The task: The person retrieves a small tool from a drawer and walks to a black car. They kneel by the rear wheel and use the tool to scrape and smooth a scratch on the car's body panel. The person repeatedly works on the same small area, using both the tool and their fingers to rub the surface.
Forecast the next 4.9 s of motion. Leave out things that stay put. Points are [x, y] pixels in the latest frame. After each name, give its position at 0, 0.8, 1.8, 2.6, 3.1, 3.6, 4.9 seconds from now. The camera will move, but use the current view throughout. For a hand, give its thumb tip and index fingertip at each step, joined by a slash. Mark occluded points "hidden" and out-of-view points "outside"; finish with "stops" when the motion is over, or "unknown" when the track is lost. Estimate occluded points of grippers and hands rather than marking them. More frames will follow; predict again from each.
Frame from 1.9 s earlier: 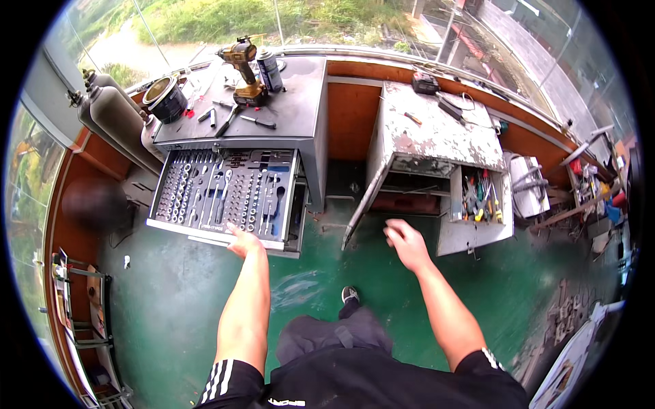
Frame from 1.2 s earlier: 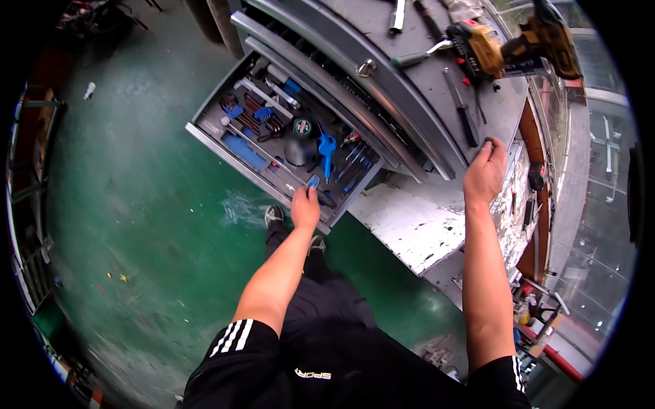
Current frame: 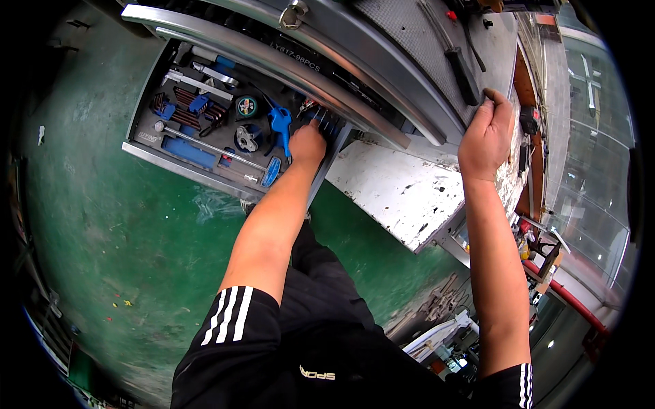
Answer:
grey and blue handled scraper tool: hidden hidden hidden [318, 135] [292, 142] [189, 362] [195, 393]
small blue and black screwdriver: hidden hidden hidden hidden [294, 181] [234, 362] outside
left hand: [316, 132]/[317, 126] [320, 126]/[320, 127] [314, 125]/[306, 119] [321, 136]/[307, 133] [292, 173]/[292, 171] [217, 368]/[217, 359] outside
right hand: [488, 101]/[487, 90] [485, 99]/[488, 87] [493, 94]/[494, 86] [486, 95]/[487, 85] [475, 83]/[480, 74] [462, 102]/[471, 80] [195, 394]/[194, 391]

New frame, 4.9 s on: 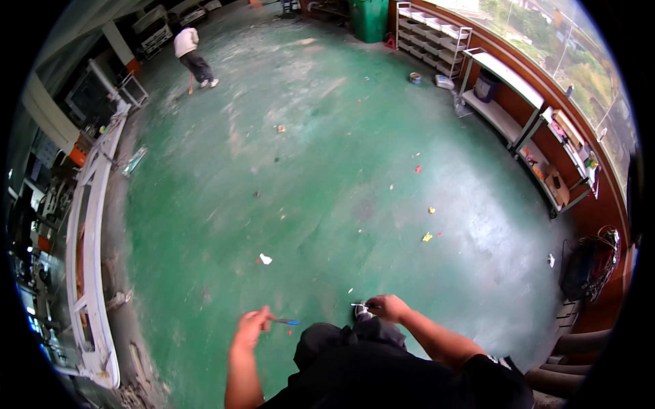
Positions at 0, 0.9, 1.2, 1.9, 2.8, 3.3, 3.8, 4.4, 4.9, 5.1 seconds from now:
grey and blue handled scraper tool: [366, 305] [345, 125] [340, 97] [258, 57] [201, 61] [183, 62] [181, 58] [183, 49] [193, 38] [198, 32]
small blue and black screwdriver: [283, 321] [273, 116] [266, 74] [247, 59] [197, 62] [180, 63] [180, 61] [181, 51] [192, 41] [196, 34]
left hand: [265, 308]/[273, 319] [279, 113]/[278, 115] [271, 72]/[272, 73] [249, 59]/[250, 60] [198, 61]/[199, 62] [180, 62]/[181, 63] [180, 61]/[180, 62] [181, 51]/[181, 52] [193, 40]/[192, 41] [196, 34]/[195, 35]
right hand: [370, 311]/[367, 304] [384, 179]/[386, 184] [339, 97]/[341, 100] [261, 55]/[261, 59] [202, 58]/[203, 61] [183, 61]/[184, 63] [182, 56]/[183, 59] [183, 48]/[184, 50] [194, 37]/[194, 39] [198, 31]/[199, 33]

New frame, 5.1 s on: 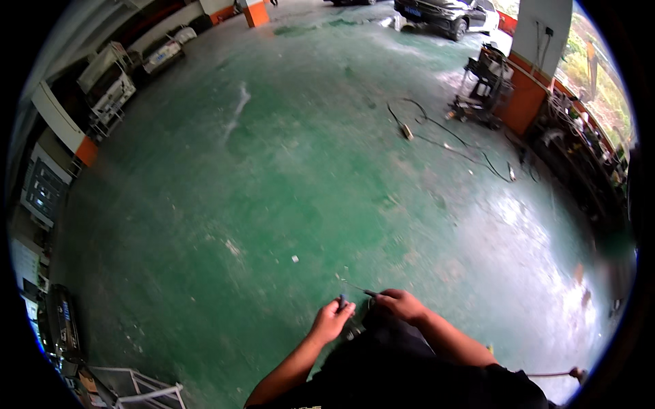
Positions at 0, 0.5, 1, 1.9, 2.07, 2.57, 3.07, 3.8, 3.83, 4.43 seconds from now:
grey and blue handled scraper tool: [368, 292] [294, 156] [315, 100] [302, 41] [304, 29] [300, 18] [305, 11] [302, 1] [301, 0] outside
small blue and black screwdriver: [342, 299] [279, 182] [290, 90] [295, 39] [299, 31] [296, 19] [300, 12] [299, 2] stops
left hand: [350, 305]/[348, 309] [285, 182]/[290, 190] [292, 91]/[293, 95] [296, 39]/[295, 41] [300, 31]/[299, 33] [298, 18]/[297, 19] [300, 12]/[300, 12] [299, 2]/[301, 2] stops
right hand: [377, 297]/[375, 300] [297, 153]/[301, 160] [314, 101]/[317, 108] [303, 40]/[305, 44] [304, 28]/[305, 32] [303, 17]/[304, 19] [304, 11]/[305, 12] [304, 0]/[304, 1] outside/[304, 1] outside

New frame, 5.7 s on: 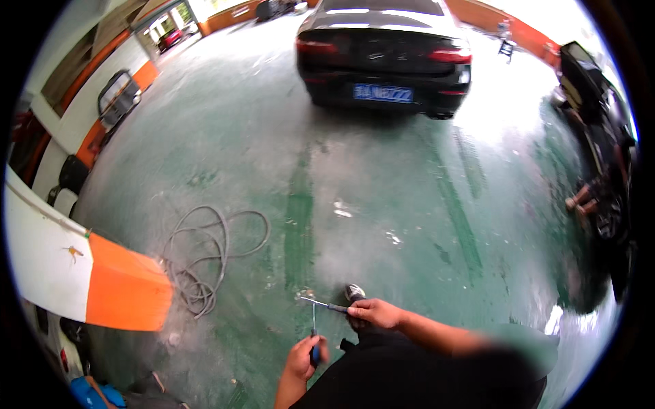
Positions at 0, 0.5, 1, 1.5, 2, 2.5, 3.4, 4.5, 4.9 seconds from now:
grey and blue handled scraper tool: [332, 307] [254, 174] [249, 102] [241, 60] [261, 42] [276, 27] [319, 43] stops
small blue and black screwdriver: [314, 335] [251, 191] [238, 111] [239, 71] [256, 43] [268, 32] [303, 69] hidden hidden
left hand: [313, 335]/[323, 340] [251, 190]/[259, 193] [238, 111]/[241, 114] [239, 70]/[242, 72] [256, 43]/[256, 45] [268, 33]/[268, 34] [303, 70]/[302, 70] [324, 41]/[326, 43] [324, 43]/[325, 44]
right hand: [349, 306]/[349, 314] [263, 166]/[266, 176] [254, 100]/[254, 106] [247, 57]/[247, 62] [263, 40]/[262, 43] [276, 27]/[274, 29] [317, 42]/[320, 42] stops

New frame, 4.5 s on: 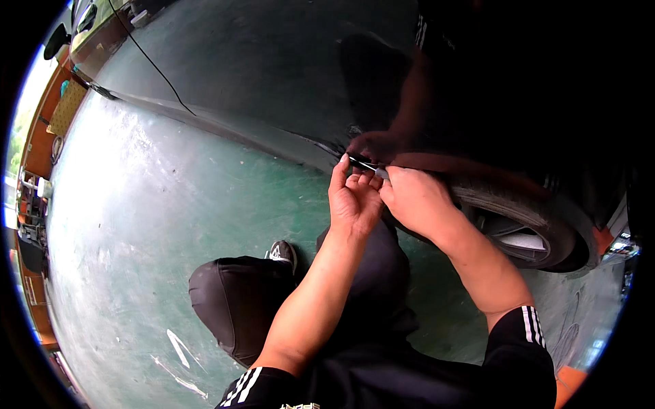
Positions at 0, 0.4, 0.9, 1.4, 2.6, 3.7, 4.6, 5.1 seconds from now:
left hand: [345, 158]/[364, 156] [364, 165]/[370, 163] [361, 165]/[368, 161] [363, 167]/[368, 162] [363, 165]/[372, 167] [347, 155]/[370, 162] [339, 156]/[379, 161] [339, 159]/[375, 163]
right hand: [388, 186]/[394, 186] [384, 176]/[394, 186] [382, 177]/[386, 188] [375, 178]/[386, 187] [376, 175]/[387, 190] [378, 176]/[381, 185] [382, 176]/[385, 187] [382, 184]/[390, 182]

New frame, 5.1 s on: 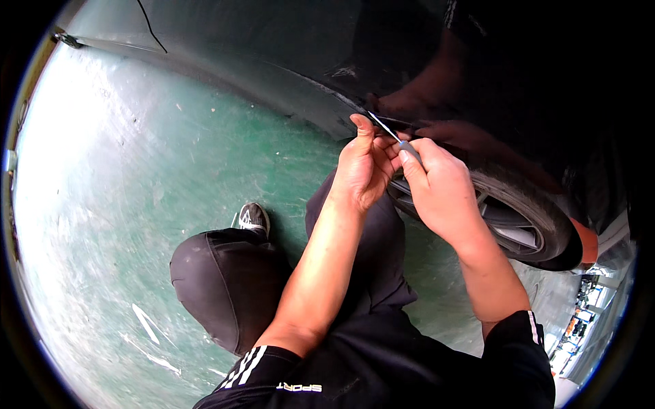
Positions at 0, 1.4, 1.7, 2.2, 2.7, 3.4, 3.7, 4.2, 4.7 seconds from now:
grey and blue handled scraper tool: [402, 144] [393, 137] [392, 140] [383, 134] [385, 135] [389, 142] [389, 149] [387, 144] [387, 163]
left hand: [352, 115]/[395, 128] [357, 117]/[385, 122] [354, 122]/[386, 129] [353, 122]/[380, 128] [358, 121]/[381, 128] [363, 124]/[383, 126] [361, 123]/[385, 119] [352, 117]/[393, 120] [356, 113]/[388, 132]
right hand: [408, 155]/[413, 153] [397, 149]/[400, 163] [393, 157]/[396, 174] [385, 139]/[390, 159] [387, 140]/[391, 153] [388, 145]/[394, 159] [380, 151]/[380, 167] [386, 149]/[383, 174] [379, 146]/[372, 163]

